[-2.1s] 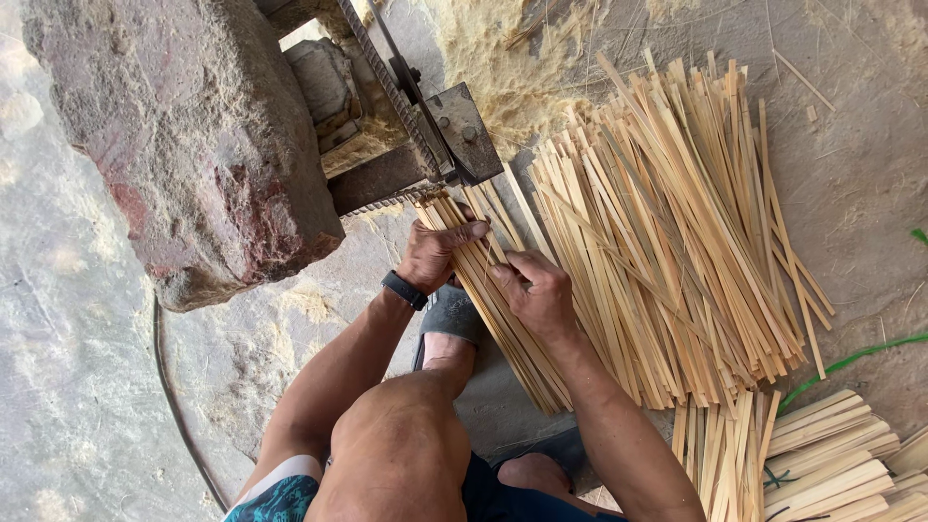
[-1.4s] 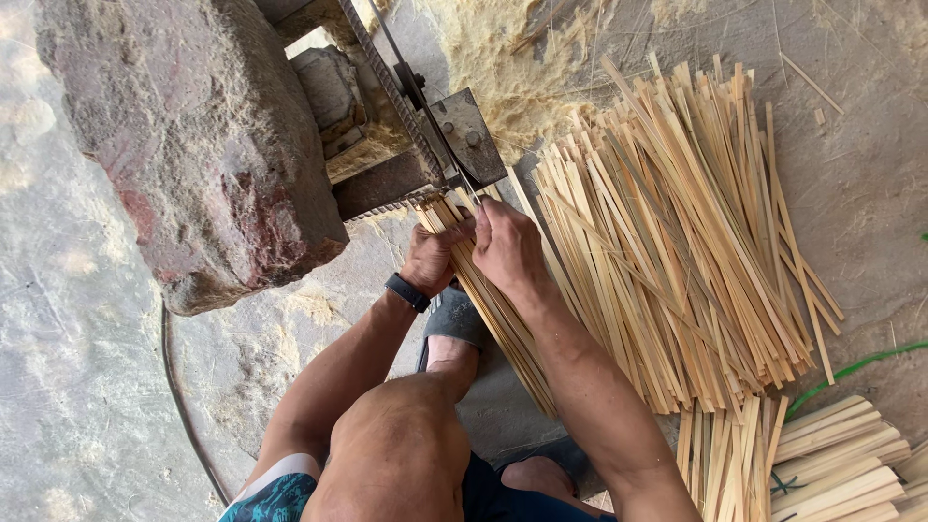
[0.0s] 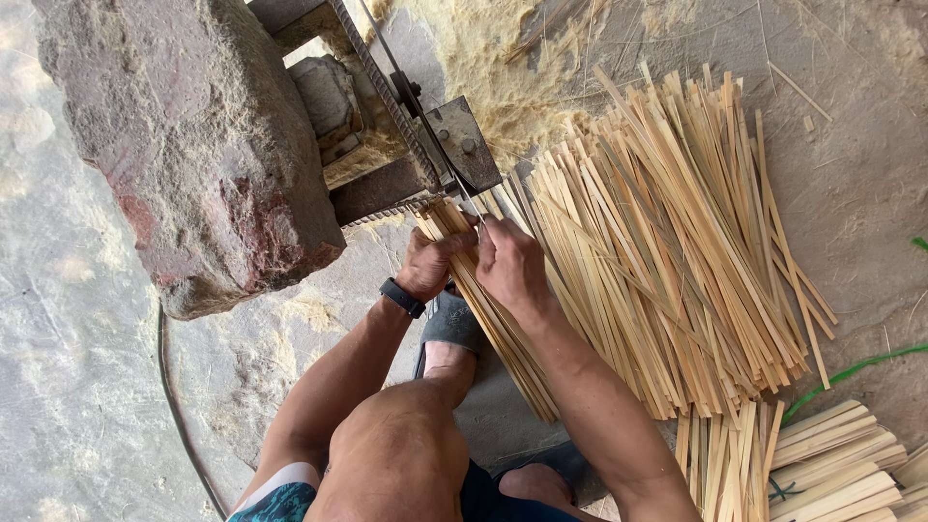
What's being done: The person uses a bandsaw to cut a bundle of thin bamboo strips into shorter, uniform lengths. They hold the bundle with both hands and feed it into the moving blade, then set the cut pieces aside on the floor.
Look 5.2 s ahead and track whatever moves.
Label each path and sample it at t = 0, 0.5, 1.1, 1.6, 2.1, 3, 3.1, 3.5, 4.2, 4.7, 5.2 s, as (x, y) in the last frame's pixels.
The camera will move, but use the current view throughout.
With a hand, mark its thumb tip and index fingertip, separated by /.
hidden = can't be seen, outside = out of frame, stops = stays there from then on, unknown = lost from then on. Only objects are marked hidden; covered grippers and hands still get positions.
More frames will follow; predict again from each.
single thin bamboo strip: (471, 203) (499, 254) (494, 235) (467, 195) (483, 219) (493, 255) (504, 257) (495, 252) (476, 212) (496, 245) (492, 237)
right hand: (489, 229)/(486, 228) (508, 269)/(508, 261) (515, 263)/(512, 263) (474, 223)/(480, 225) (500, 250)/(500, 245) (509, 273)/(509, 267) (515, 267)/(514, 264) (497, 272)/(499, 267) (488, 231)/(488, 237) (508, 271)/(516, 251) (505, 248)/(506, 247)

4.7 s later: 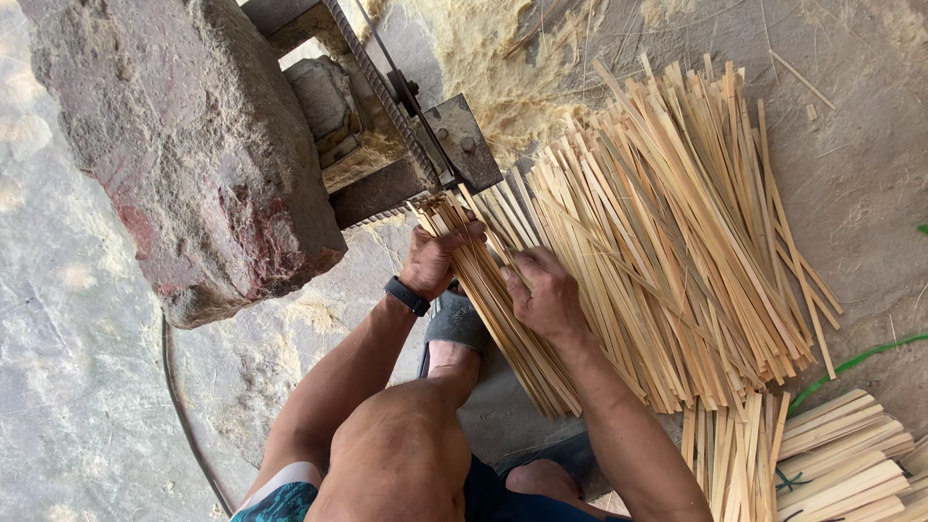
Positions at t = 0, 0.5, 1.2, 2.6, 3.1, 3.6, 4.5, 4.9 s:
single thin bamboo strip: (497, 242) (493, 234) (494, 237) (497, 254) (497, 247) (468, 201) (471, 203) (496, 248)
right hand: (510, 268)/(517, 248) (506, 245)/(508, 243) (506, 262)/(507, 246) (508, 269)/(506, 257) (516, 260)/(514, 250) (480, 224)/(483, 211) (484, 229)/(486, 221) (502, 266)/(501, 260)

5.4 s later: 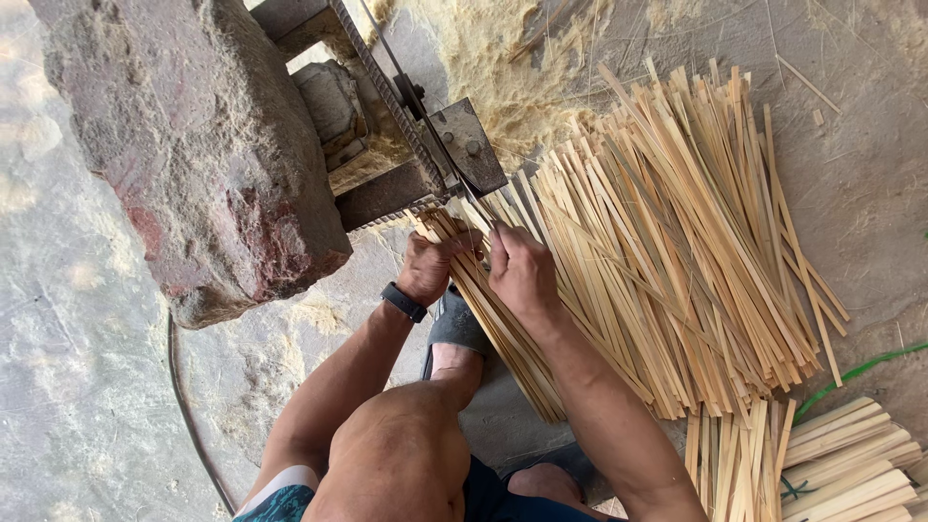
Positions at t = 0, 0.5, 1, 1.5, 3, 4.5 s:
single thin bamboo strip: (481, 213) (508, 251) (492, 230) (474, 202) (502, 241) (511, 246)
right hand: (495, 232)/(493, 233) (515, 276)/(521, 252) (505, 260)/(504, 236) (486, 226)/(489, 211) (516, 260)/(521, 255) (520, 269)/(529, 255)

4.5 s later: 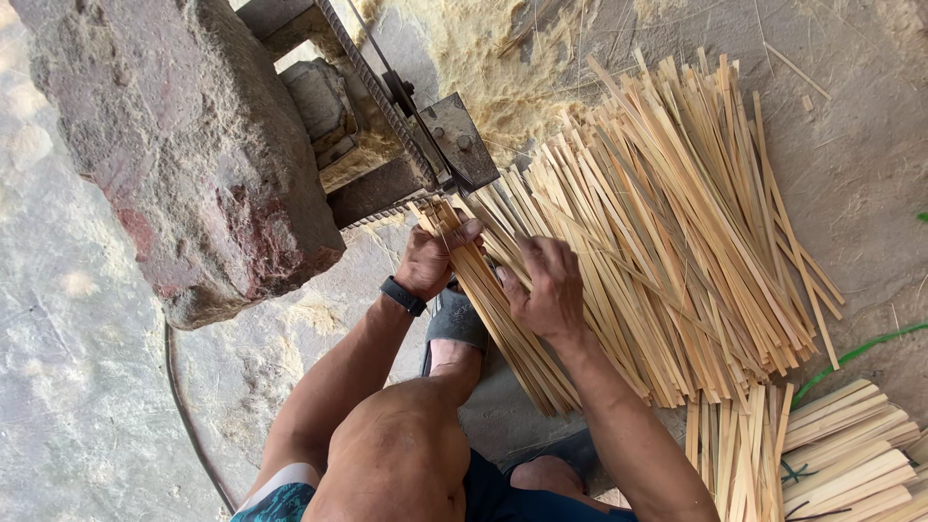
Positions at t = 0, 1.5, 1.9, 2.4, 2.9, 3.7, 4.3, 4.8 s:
single thin bamboo strip: (505, 239) (487, 222) (472, 208) (495, 246) (462, 194) (468, 202) (501, 248) (482, 217)
left hand: (472, 226)/(472, 220) (465, 234)/(466, 218) (454, 226)/(469, 225) (473, 224)/(475, 222) (463, 223)/(466, 221) (470, 251)/(473, 231) (472, 224)/(476, 218) (460, 229)/(461, 221)
right hand: (514, 261)/(523, 247) (506, 245)/(507, 227) (491, 237)/(490, 223) (508, 267)/(516, 250) (483, 225)/(479, 216) (483, 221)/(483, 210) (508, 264)/(507, 268) (499, 239)/(504, 231)

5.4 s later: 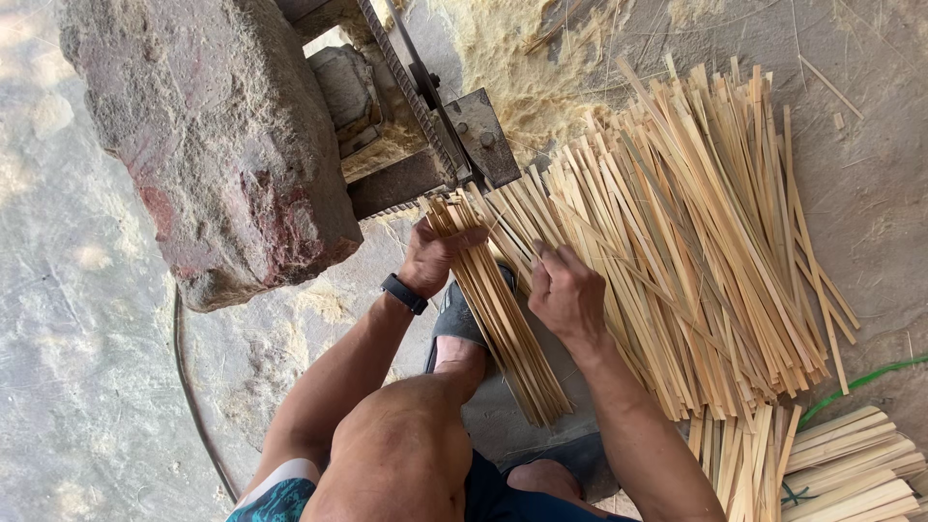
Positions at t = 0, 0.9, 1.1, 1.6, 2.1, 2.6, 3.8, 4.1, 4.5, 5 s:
single thin bamboo strip: (518, 242) (509, 253) (494, 212) (509, 240) (504, 219) (506, 249) (497, 217) (500, 225) (504, 239) (491, 204)
left hand: (474, 236)/(475, 220) (481, 231)/(487, 218) (482, 230)/(483, 218) (489, 222)/(492, 216) (486, 233)/(486, 221) (491, 230)/(492, 222) (486, 228)/(491, 212) stops
right hand: (533, 258)/(536, 243) (521, 267)/(525, 251) (509, 234)/(510, 220) (522, 264)/(525, 251) (525, 247)/(524, 246) (516, 266)/(519, 258) (516, 241)/(515, 227) (517, 243)/(519, 234) (515, 261)/(514, 251) (512, 230)/(512, 218)

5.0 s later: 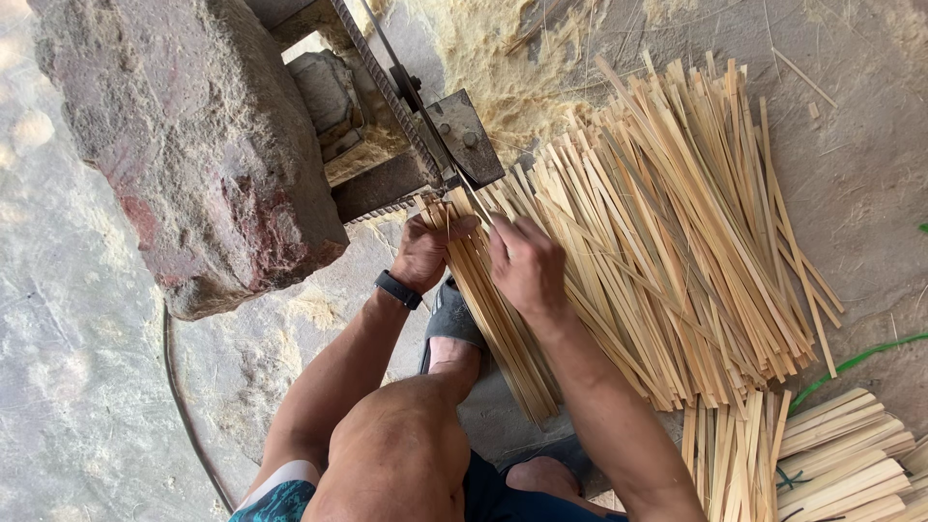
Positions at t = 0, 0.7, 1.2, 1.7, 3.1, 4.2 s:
single thin bamboo strip: (477, 203) (471, 197) (481, 205) (496, 253) (470, 192) (486, 210)
right hand: (499, 228)/(499, 215) (487, 222)/(487, 209) (502, 235)/(500, 219) (507, 275)/(513, 257) (485, 218)/(483, 216) (504, 233)/(503, 218)

